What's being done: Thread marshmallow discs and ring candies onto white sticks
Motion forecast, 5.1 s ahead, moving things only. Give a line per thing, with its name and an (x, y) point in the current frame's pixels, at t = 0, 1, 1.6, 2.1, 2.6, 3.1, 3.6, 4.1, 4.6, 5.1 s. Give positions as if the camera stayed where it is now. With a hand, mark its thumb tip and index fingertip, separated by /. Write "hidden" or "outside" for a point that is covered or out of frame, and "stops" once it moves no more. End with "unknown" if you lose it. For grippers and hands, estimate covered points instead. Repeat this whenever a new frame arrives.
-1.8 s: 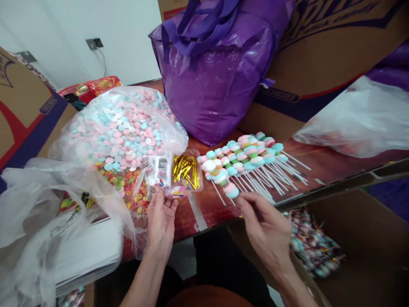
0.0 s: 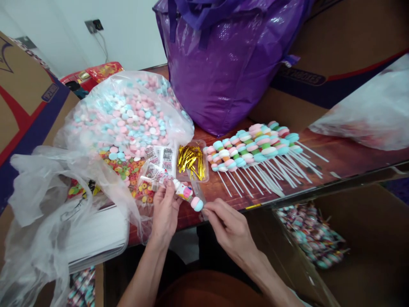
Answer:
pastel marshmallow candy skewer: (189, 195) (187, 195) (188, 194) (187, 195) (185, 197) (183, 195) (180, 194) (182, 196) (180, 193) (177, 199)
left hand: (174, 180)/(176, 181) (173, 180)/(173, 178) (171, 179)/(172, 179) (172, 179)/(175, 181) (176, 181)/(181, 185) (184, 185)/(185, 186) (176, 183)/(179, 184) (166, 175)/(171, 179) (168, 178)/(176, 182) (170, 180)/(176, 183)
right hand: (209, 209)/(203, 215) (206, 206)/(204, 216) (206, 206)/(201, 210) (203, 207)/(197, 210) (199, 208)/(207, 225) (194, 208)/(199, 221) (190, 205)/(190, 219) (193, 206)/(193, 220) (188, 204)/(190, 218) (182, 212)/(186, 227)

